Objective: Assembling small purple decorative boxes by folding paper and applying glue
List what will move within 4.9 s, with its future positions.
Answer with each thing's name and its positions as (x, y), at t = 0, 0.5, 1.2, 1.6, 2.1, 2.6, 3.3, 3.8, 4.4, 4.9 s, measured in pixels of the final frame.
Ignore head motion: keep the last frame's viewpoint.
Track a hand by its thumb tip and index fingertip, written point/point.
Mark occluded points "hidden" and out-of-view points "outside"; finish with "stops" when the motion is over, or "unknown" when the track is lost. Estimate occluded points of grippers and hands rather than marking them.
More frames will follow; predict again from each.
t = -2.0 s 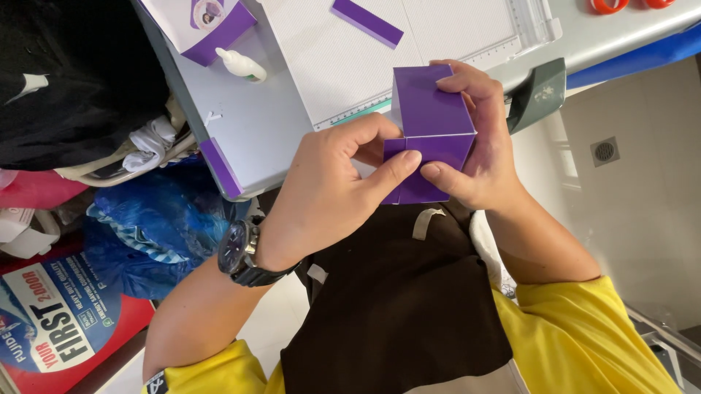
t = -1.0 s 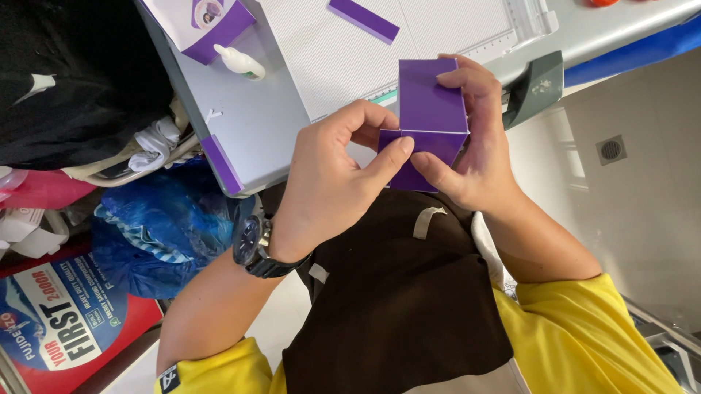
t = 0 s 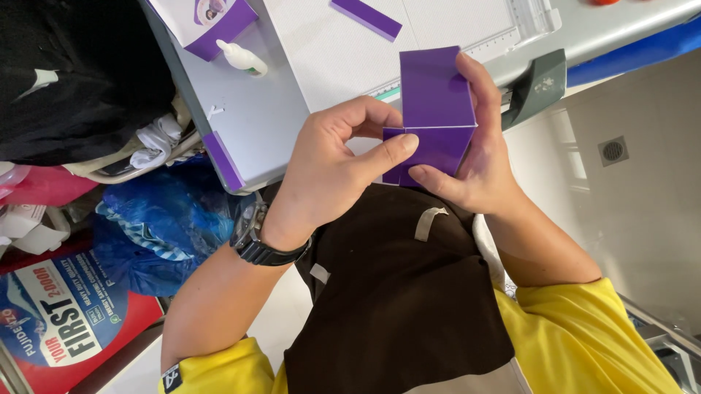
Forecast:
purple decorated paper box: (433, 118) (438, 110) (434, 109) (437, 110) (440, 112) (395, 124) (140, 268) (129, 295) (156, 300) (187, 282)
folded purple paper strip: (223, 161) (223, 161) (223, 161) (223, 161) (223, 161) (223, 161) (223, 161) (223, 161) (226, 169) (181, 185)
left hand: (415, 138)/(405, 141) (411, 170)/(402, 120) (410, 173)/(394, 124) (414, 125)/(402, 90) (362, 123)/(337, 63) (427, 220)/(297, 126) (217, 267)/(157, 287) (179, 305)/(116, 299) (186, 320)/(154, 298) (220, 306)/(162, 291)
right hand: (416, 168)/(466, 58) (435, 148)/(472, 48) (435, 146)/(470, 47) (439, 136)/(463, 41) (456, 141)/(474, 45) (454, 165)/(459, 59) (320, 147)/(312, 130) (200, 162)/(213, 173) (225, 165)/(220, 163) (172, 172)/(182, 168)

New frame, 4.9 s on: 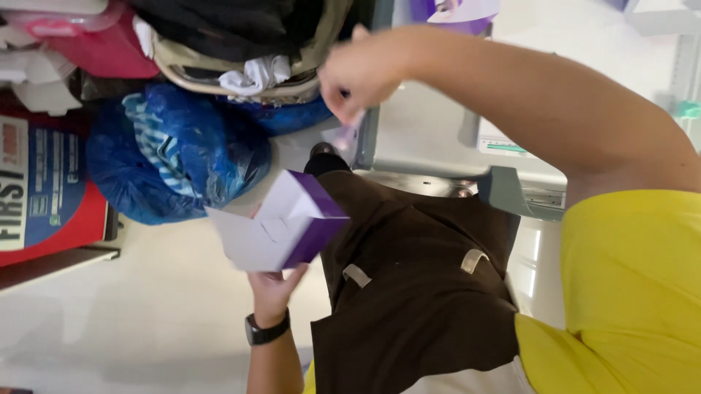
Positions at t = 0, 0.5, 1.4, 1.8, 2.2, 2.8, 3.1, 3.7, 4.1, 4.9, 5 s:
purple decorated paper box: (283, 222) (531, 120) (556, 99) stops
folded purple paper strip: (347, 131) (355, 141) (372, 161) (271, 157) (314, 135) (369, 137) (376, 134) (374, 127) (386, 134) (461, 172) (461, 172)
tiny white paper glue spreader: (391, 85) (391, 85) (391, 85) (391, 85) (389, 90) (393, 114) (394, 115) (418, 113) (430, 152) (482, 188) (486, 192)
left hand: (305, 260)/(248, 219) (512, 180)/(477, 101) (381, 168)/(374, 167) (276, 162)/(270, 159) (323, 145)/(332, 140) (376, 141)/(365, 149) (382, 136)/(366, 145) (378, 129)/(376, 138) (388, 139)/(379, 147) (458, 189)/(459, 176) (458, 193)/(461, 176)

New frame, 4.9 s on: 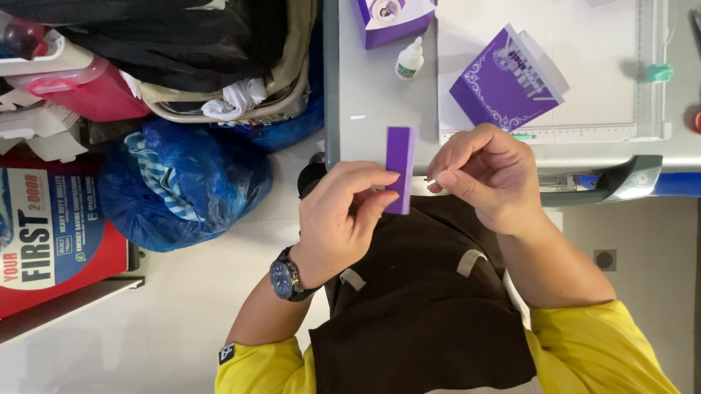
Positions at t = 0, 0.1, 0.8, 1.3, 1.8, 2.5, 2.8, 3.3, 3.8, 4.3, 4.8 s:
folded purple paper strip: (400, 170) (400, 169) (392, 169) (393, 172) (395, 169) (400, 174) (403, 179) (403, 182) (405, 188) stops
tiny white paper glue spreader: (432, 182) (436, 186) (431, 206) (421, 212) (419, 209) (419, 192) (421, 188) (422, 196) (421, 173) (422, 155) (428, 156)
left hand: (398, 186)/(397, 174) (400, 190)/(397, 173) (387, 193)/(377, 150) (391, 198)/(378, 147) (392, 196)/(381, 144) (396, 199)/(388, 149) (398, 206)/(394, 159) (397, 208)/(394, 163) (399, 214)/(396, 169) stops
right hand: (437, 176)/(452, 167) (441, 180)/(457, 170) (439, 202)/(463, 190) (434, 209)/(462, 199) (432, 205)/(460, 196) (430, 189)/(461, 183) (432, 183)/(468, 175) (435, 194)/(468, 187) (433, 167)/(473, 164) (435, 148)/(478, 145) (442, 151)/(486, 149)

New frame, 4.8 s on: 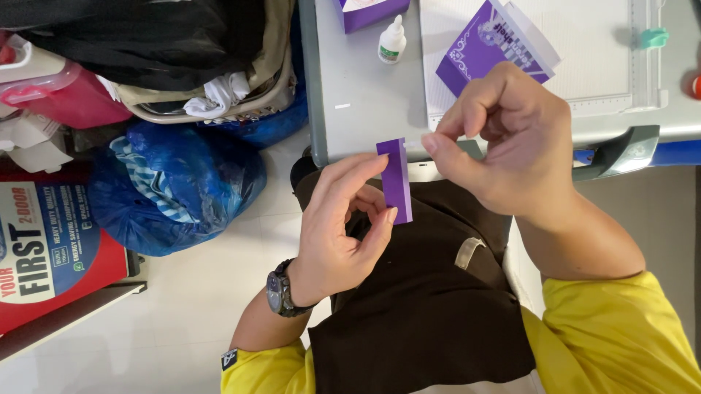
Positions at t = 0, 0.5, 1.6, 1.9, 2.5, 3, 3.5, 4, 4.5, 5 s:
folded purple paper strip: (394, 181) (396, 181) (392, 176) (392, 175) (389, 169) (389, 167) (394, 177) (399, 191) (405, 216) (399, 234)
tiny white paper glue spreader: (413, 143) (411, 147) (410, 174) (409, 182) (413, 199) (415, 207) (412, 190) (417, 186) (424, 189) (429, 204)
left hand: (390, 207)/(384, 164) (392, 207)/(387, 164) (390, 204)/(382, 158) (390, 203)/(381, 157) (388, 197)/(375, 150) (389, 196)/(376, 149) (394, 205)/(382, 156) (398, 220)/(386, 163) (398, 243)/(394, 178) (388, 258)/(394, 189)
right hand: (428, 136)/(474, 131) (425, 138)/(471, 132) (421, 167)/(462, 164) (421, 176)/(460, 173) (423, 194)/(464, 192) (427, 203)/(467, 202) (427, 186)/(469, 190) (430, 187)/(478, 198) (437, 189)/(475, 211) (440, 206)/(464, 227)

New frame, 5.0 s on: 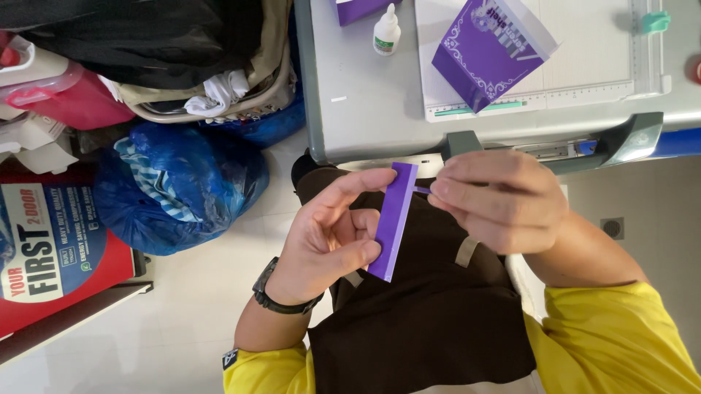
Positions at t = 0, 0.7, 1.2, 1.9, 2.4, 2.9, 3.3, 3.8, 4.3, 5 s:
purple decorated paper box: (493, 51) (493, 51) (493, 51) (493, 51) (493, 51) (493, 51) (494, 48) (629, 72) (543, 114) (551, 113)
folded purple paper strip: (392, 221) (264, 204) (272, 197) (281, 192) (301, 180) (359, 141) (361, 112) (350, 104) (523, 122) (545, 132)
tiny white paper glue spreader: (422, 190) (367, 125) (343, 96) (341, 97) (347, 101) stops
left hand: (381, 245)/(387, 177) (266, 237)/(247, 174) (271, 214)/(261, 177) (280, 209)/(270, 173) (310, 202)/(275, 166) (363, 168)/(335, 132) (365, 146)/(313, 91) (368, 135)/(314, 86) (491, 146)/(525, 137) (518, 145)/(555, 121)
right hand: (432, 192)/(457, 212) (379, 111)/(381, 96) (349, 86)/(350, 81) (351, 94)/(351, 87) (372, 107)/(372, 109) (625, 111)/(679, 83) (457, 128)/(579, 49) (681, 87)/(620, 21) (596, 62)/(540, 86) (596, 47)/(547, 89)

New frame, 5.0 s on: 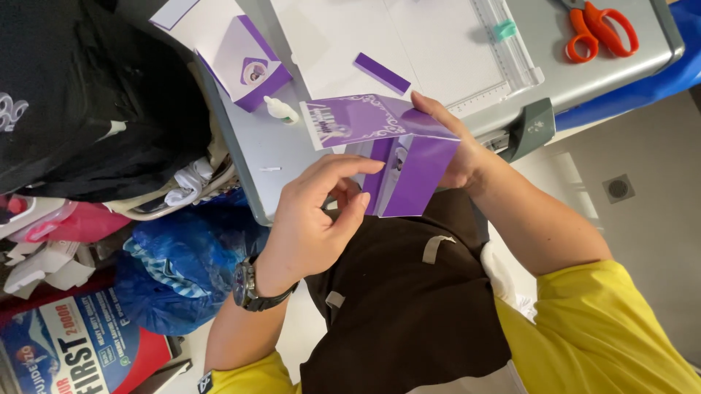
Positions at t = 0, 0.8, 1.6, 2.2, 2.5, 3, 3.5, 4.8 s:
purple decorated paper box: (396, 151) (395, 156) (396, 156) (398, 154) (397, 153) (396, 152) (390, 153) (391, 174)
folded purple paper strip: (377, 176) (388, 177) (391, 179) (392, 177) (390, 177) (388, 176) (381, 178) (386, 206)
left hand: (363, 192)/(377, 167) (374, 194)/(386, 165) (377, 198)/(389, 164) (378, 196)/(389, 162) (385, 200)/(390, 161) (381, 193)/(388, 160) (390, 193)/(383, 163) (393, 224)/(390, 194)
right hand: (409, 92)/(384, 134) (411, 102)/(385, 137) (411, 102)/(382, 139) (412, 101)/(378, 133) (412, 101)/(378, 134) (413, 101)/(378, 134) (451, 115)/(403, 99) (411, 192)/(394, 149)

